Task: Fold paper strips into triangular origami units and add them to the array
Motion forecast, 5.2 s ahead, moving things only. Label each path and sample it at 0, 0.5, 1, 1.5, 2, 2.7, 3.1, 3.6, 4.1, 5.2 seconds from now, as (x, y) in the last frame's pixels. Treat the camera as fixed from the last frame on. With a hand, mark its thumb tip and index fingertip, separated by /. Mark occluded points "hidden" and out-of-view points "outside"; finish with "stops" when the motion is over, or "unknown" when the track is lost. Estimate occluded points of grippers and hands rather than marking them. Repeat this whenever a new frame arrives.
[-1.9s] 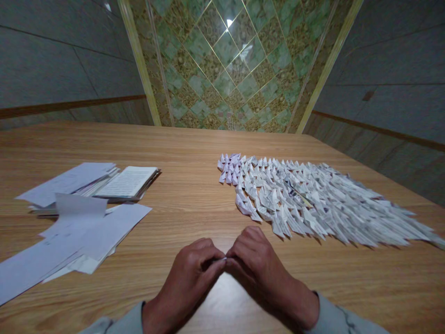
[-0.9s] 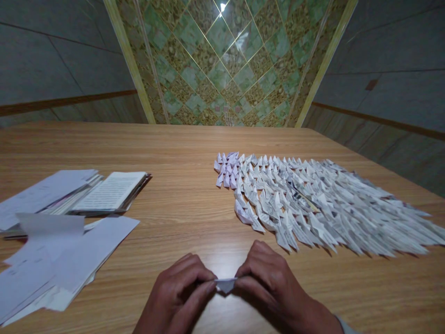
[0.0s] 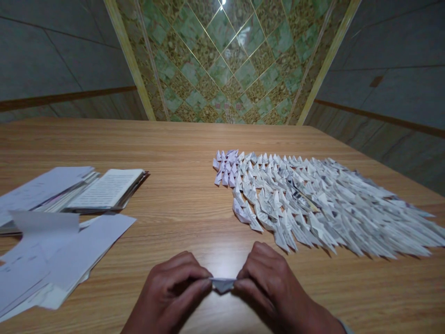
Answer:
small folded lavender paper boat: (222, 284) (227, 288) (229, 276) (224, 280) (228, 277) (231, 281) (231, 283) (222, 284) (220, 285) (225, 293)
left hand: (210, 279)/(212, 294) (219, 284)/(217, 298) (233, 288)/(234, 288) (226, 291)/(222, 294) (225, 289)/(228, 290) (218, 283)/(225, 281) (235, 292)/(225, 269) (223, 284)/(225, 258) (225, 291)/(225, 257) (229, 297)/(226, 321)
right hand: (233, 284)/(240, 290) (228, 289)/(232, 295) (236, 288)/(229, 288) (228, 299)/(227, 295) (236, 287)/(231, 283) (239, 286)/(222, 275) (238, 282)/(230, 281) (238, 287)/(222, 284) (224, 286)/(221, 286) (225, 281)/(232, 297)

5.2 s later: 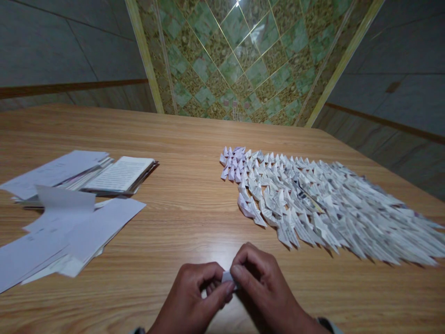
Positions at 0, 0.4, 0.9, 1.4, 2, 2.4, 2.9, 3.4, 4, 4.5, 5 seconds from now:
small folded lavender paper boat: (228, 278) (227, 270) (232, 271) (230, 281) (228, 274) (226, 272) (227, 266) (231, 270) (228, 278) (228, 279) (226, 252)
left hand: (231, 283)/(228, 305) (228, 267)/(226, 285) (228, 270)/(226, 279) (231, 275)/(229, 288) (228, 272)/(228, 279) (226, 270)/(228, 283) (225, 264)/(226, 277) (227, 270)/(227, 274) (228, 269)/(230, 284) (227, 267)/(226, 288) (204, 240)/(206, 251)
right hand: (230, 266)/(235, 283) (233, 262)/(232, 275) (239, 258)/(240, 274) (230, 268)/(236, 281) (235, 261)/(236, 274) (230, 270)/(234, 277) (236, 259)/(237, 271) (236, 261)/(238, 274) (229, 269)/(231, 280) (232, 267)/(232, 281) (256, 253)/(249, 257)

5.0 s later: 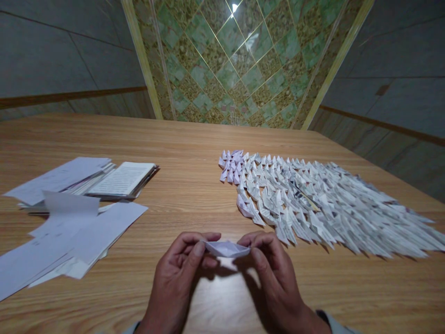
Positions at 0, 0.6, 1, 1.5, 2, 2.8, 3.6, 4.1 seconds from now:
small folded lavender paper boat: (227, 249) (227, 254) (223, 256) (228, 259) (230, 257) (230, 248) (230, 251) (219, 241)
left hand: (205, 238)/(207, 249) (208, 243)/(210, 254) (230, 267)/(228, 264) (225, 250)/(222, 253) (227, 253)/(221, 255) (223, 240)/(218, 243) (226, 242)/(221, 251) (211, 233)/(210, 230)
right hand: (255, 248)/(248, 252) (238, 262)/(238, 268) (233, 265)/(235, 275) (237, 258)/(242, 268) (237, 255)/(240, 260) (246, 247)/(241, 246) (246, 251)/(242, 257) (233, 254)/(231, 259)

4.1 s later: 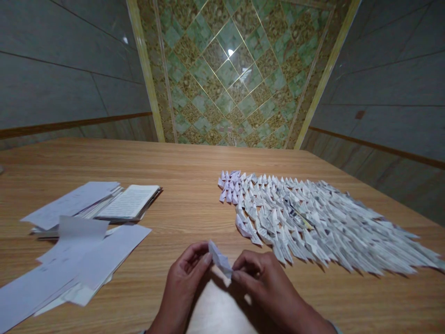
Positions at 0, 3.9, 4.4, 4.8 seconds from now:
small folded lavender paper boat: (220, 259) (219, 176) stops
lavender paper sheet with handwriting: (70, 203) (81, 197) (77, 195) (151, 193)
left hand: (213, 253)/(211, 250) (93, 188)/(72, 206) (79, 177)/(64, 193) (144, 204)/(144, 204)
right hand: (233, 274)/(231, 279) (244, 304)/(233, 317) (242, 304)/(235, 322) (251, 287)/(236, 269)

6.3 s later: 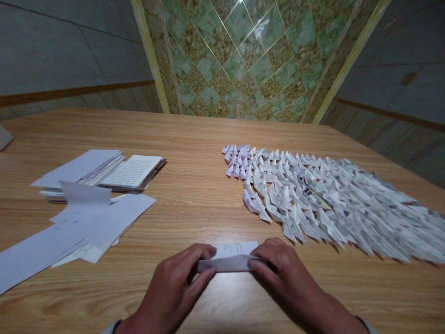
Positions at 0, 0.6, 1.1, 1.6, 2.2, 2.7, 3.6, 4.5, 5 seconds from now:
lavender paper sheet with handwriting: (231, 257) (233, 258) (236, 249) (232, 258) (237, 257) (233, 260) (237, 257) (241, 248) (240, 246)
left hand: (211, 268)/(209, 273) (211, 262)/(207, 273) (223, 281)/(232, 277) (220, 283)/(225, 283) (216, 276)/(229, 269) (217, 276)/(223, 250) (220, 275)/(226, 257) (235, 295)/(248, 266) (231, 300)/(248, 265)
right hand: (248, 260)/(252, 273) (249, 262)/(253, 262) (244, 283)/(240, 289) (251, 276)/(253, 288) (252, 262)/(244, 237) (251, 260)/(243, 257) (251, 275)/(256, 288) (255, 256)/(250, 259) (256, 249)/(250, 249)

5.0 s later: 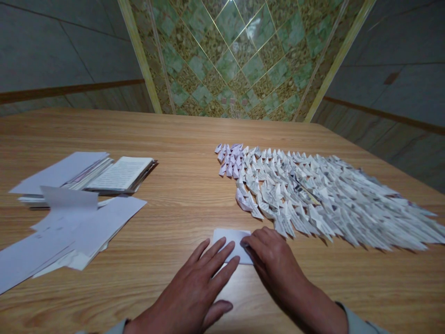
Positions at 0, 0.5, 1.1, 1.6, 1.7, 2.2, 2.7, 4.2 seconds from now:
lavender paper sheet with handwriting: (233, 244) (233, 245) (233, 244) (233, 242) (233, 241) (228, 243) (239, 252) (232, 259)
left hand: (225, 298)/(240, 262) (220, 298)/(240, 266) (218, 301)/(239, 265) (226, 261)/(229, 260) (226, 257)/(228, 259) (209, 253)/(214, 252) (210, 262)/(223, 254) (220, 264)/(225, 241)
right hand: (249, 246)/(242, 247) (246, 245)/(242, 246) (242, 264)/(243, 269) (239, 253)/(242, 265) (237, 254)/(241, 264) (245, 246)/(249, 260) (242, 259)/(237, 249) (238, 256)/(247, 259)

